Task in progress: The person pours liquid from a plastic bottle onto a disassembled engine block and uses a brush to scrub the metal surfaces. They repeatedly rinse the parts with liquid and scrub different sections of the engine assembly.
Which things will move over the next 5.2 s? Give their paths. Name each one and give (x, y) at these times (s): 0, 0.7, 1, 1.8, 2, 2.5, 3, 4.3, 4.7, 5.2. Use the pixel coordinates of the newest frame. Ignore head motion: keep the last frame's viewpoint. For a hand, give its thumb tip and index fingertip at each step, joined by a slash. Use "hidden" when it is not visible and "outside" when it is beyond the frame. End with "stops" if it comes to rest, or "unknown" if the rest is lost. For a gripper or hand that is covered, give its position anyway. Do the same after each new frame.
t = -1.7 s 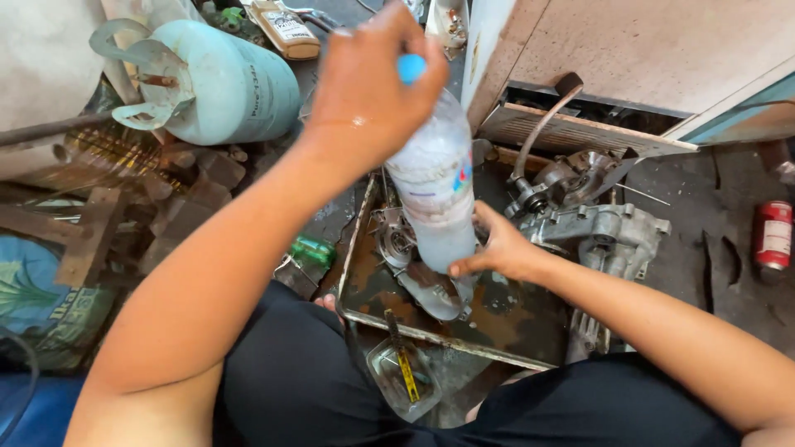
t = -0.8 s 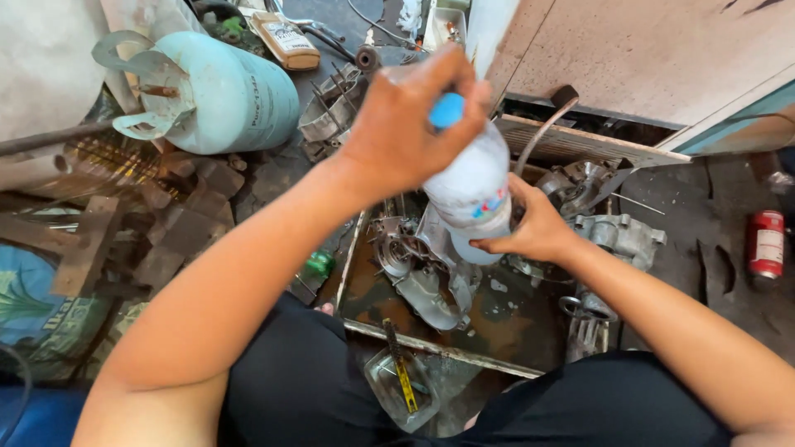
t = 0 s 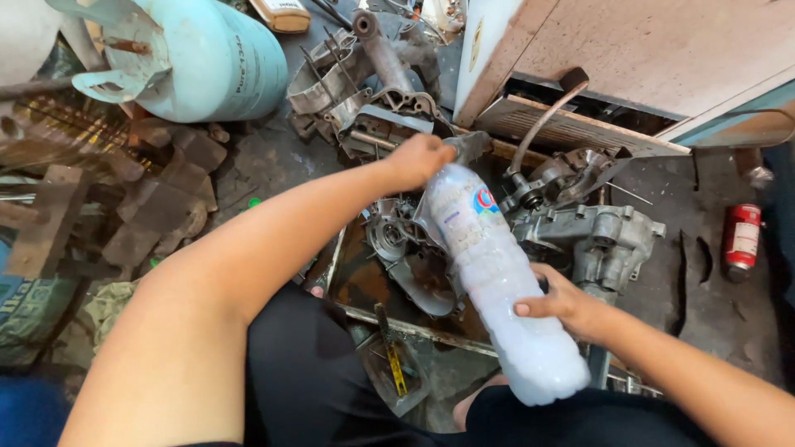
clear plastic bottle with blue cap: (494, 273) (494, 309) (511, 298) (487, 327) (484, 326) (488, 348) (520, 351) (561, 164) (549, 136) (561, 134)
left hand: (454, 155)/(446, 167) (414, 207)/(423, 195) (388, 201)/(398, 192) (378, 192)/(387, 192) (378, 194)/(387, 194) (380, 199)/(385, 202) (459, 363)/(539, 310) (525, 230)/(526, 164) (523, 200)/(526, 127) (549, 203)/(541, 125)
right hand: (494, 321)/(492, 285) (512, 320)/(493, 317) (535, 315)/(524, 305) (521, 352)/(506, 333) (511, 345)/(499, 346) (511, 357)/(489, 360) (542, 370)/(524, 347) (523, 196)/(569, 150) (514, 161)/(556, 118) (550, 139)/(577, 126)

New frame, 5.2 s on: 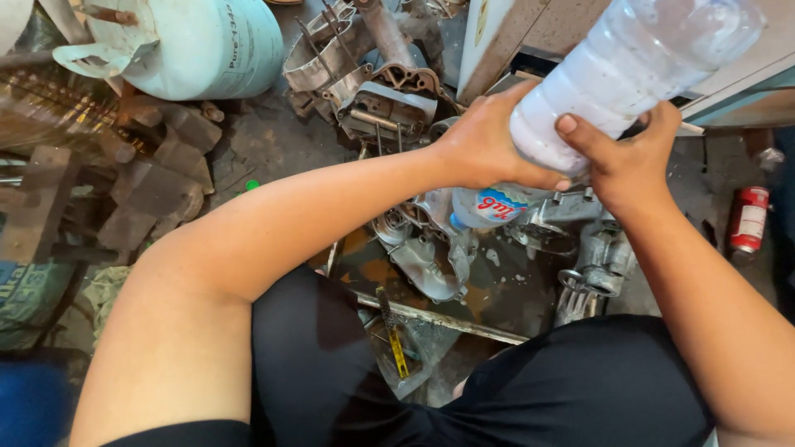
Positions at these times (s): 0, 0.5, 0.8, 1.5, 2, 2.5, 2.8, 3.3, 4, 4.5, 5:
clear plastic bottle with blue cap: (578, 112) (646, 91) (691, 92) (665, 105) (663, 105) (670, 101) (664, 101) (662, 90) (716, 90) (670, 85) (643, 77)
yellow-handled paintbrush: hidden hidden hidden (608, 183) (605, 178) (622, 169) (619, 173) (615, 160) (644, 159) (613, 153) (594, 145)
left hand: (563, 186)/(556, 101) (516, 84)/(550, 132) (517, 72)/(550, 117) (556, 169)/(578, 134) (565, 171)/(575, 136) (543, 124)/(546, 126) (544, 114)/(547, 118) (543, 91)/(571, 71) (421, 155)/(424, 156) (417, 167)/(414, 170) (412, 162)/(409, 166)
right hand: (565, 117)/(594, 103) (712, 47)/(692, 26) (776, 45)/(732, 40) (726, 66)/(684, 73) (720, 67)/(676, 76) (738, 67)/(706, 85) (729, 71)/(691, 92) (719, 69)/(687, 87) (780, 86)/(737, 105) (734, 80)/(698, 98) (690, 76)/(664, 92)

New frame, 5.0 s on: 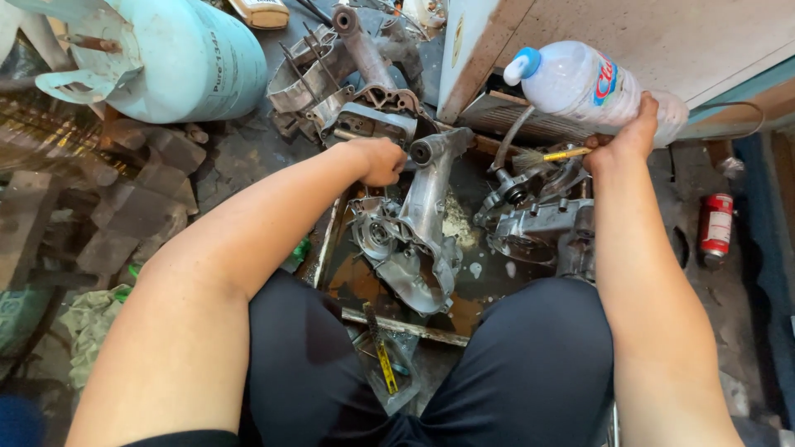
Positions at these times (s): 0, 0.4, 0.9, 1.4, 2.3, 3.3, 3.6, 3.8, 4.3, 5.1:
clear plastic bottle with blue cap: (605, 92) (603, 93) (586, 105) (541, 115) (542, 78) (580, 119) (541, 127) (531, 127) (533, 119) (535, 119)
yellow-handled paintbrush: (565, 155) (566, 157) (559, 162) (520, 170) hidden hidden hidden hidden hidden hidden
left hand: (394, 174)/(392, 178) (397, 171)/(397, 175) (425, 160)/(431, 154) (401, 153)/(403, 150) (447, 147)/(441, 106) (536, 182)/(526, 100) (521, 205)/(507, 145) (508, 205)/(495, 146) (512, 197)/(502, 130) (514, 198)/(505, 132)
right hand: (646, 91)/(625, 105) (644, 93)/(625, 111) (630, 78)/(631, 118) (565, 86)/(577, 114) (550, 62)/(565, 58) (528, 149)/(595, 118) (534, 112)/(556, 96) (526, 115)/(545, 99) (530, 105)/(555, 90) (534, 104)/(557, 85)

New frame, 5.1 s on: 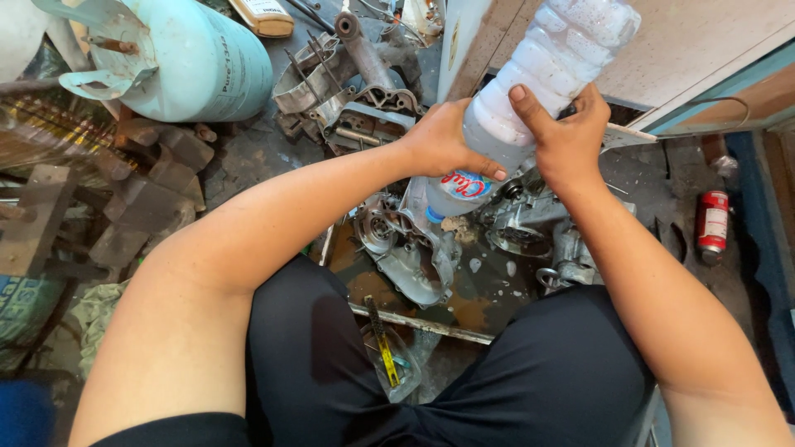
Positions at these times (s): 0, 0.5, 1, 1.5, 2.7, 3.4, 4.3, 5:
clear plastic bottle with blue cap: (522, 103) (521, 109) (523, 107) (563, 160) (510, 209) (503, 200) (578, 189) (515, 122)
left hand: (504, 178)/(495, 119) (513, 173)/(499, 145) (510, 175)/(500, 123) (493, 134)/(497, 88) (520, 141)/(510, 151) (516, 145)/(507, 164) (498, 178)/(512, 145) (521, 174)/(498, 139)
right hand: (519, 87)/(541, 72) (531, 78)/(535, 80) (530, 79)/(539, 77) (552, 163)/(592, 131) (550, 254)/(553, 263) (539, 255)/(533, 267) (547, 202)/(566, 170) (516, 156)/(522, 145)

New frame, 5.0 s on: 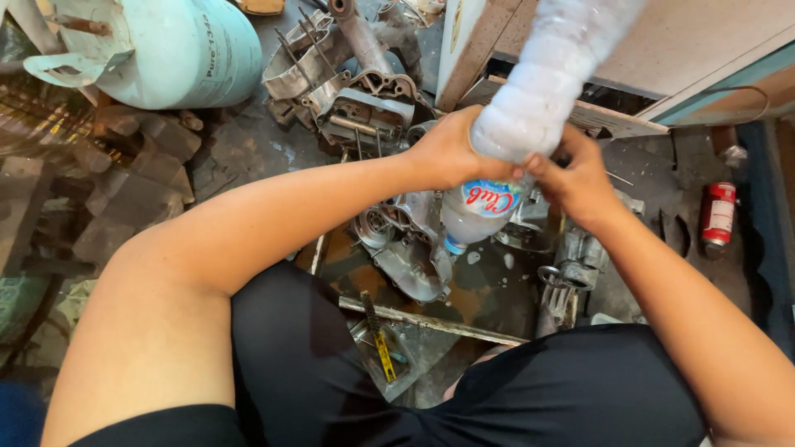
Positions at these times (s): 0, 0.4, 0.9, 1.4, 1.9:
clear plastic bottle with blue cap: (522, 118) (505, 106) (438, 153) (413, 165) (423, 166)
yellow-handled paintbrush: hidden hidden (428, 240) (398, 264) (391, 255)
left hand: (527, 176)/(502, 135) (519, 130)/(478, 115) (442, 100)/(453, 49) (458, 206)/(448, 174) (451, 212)/(446, 166)
right hand: (521, 155)/(527, 141) (492, 138)/(503, 149) (453, 119)/(438, 118) (466, 145)/(446, 166) (475, 155)/(457, 182)

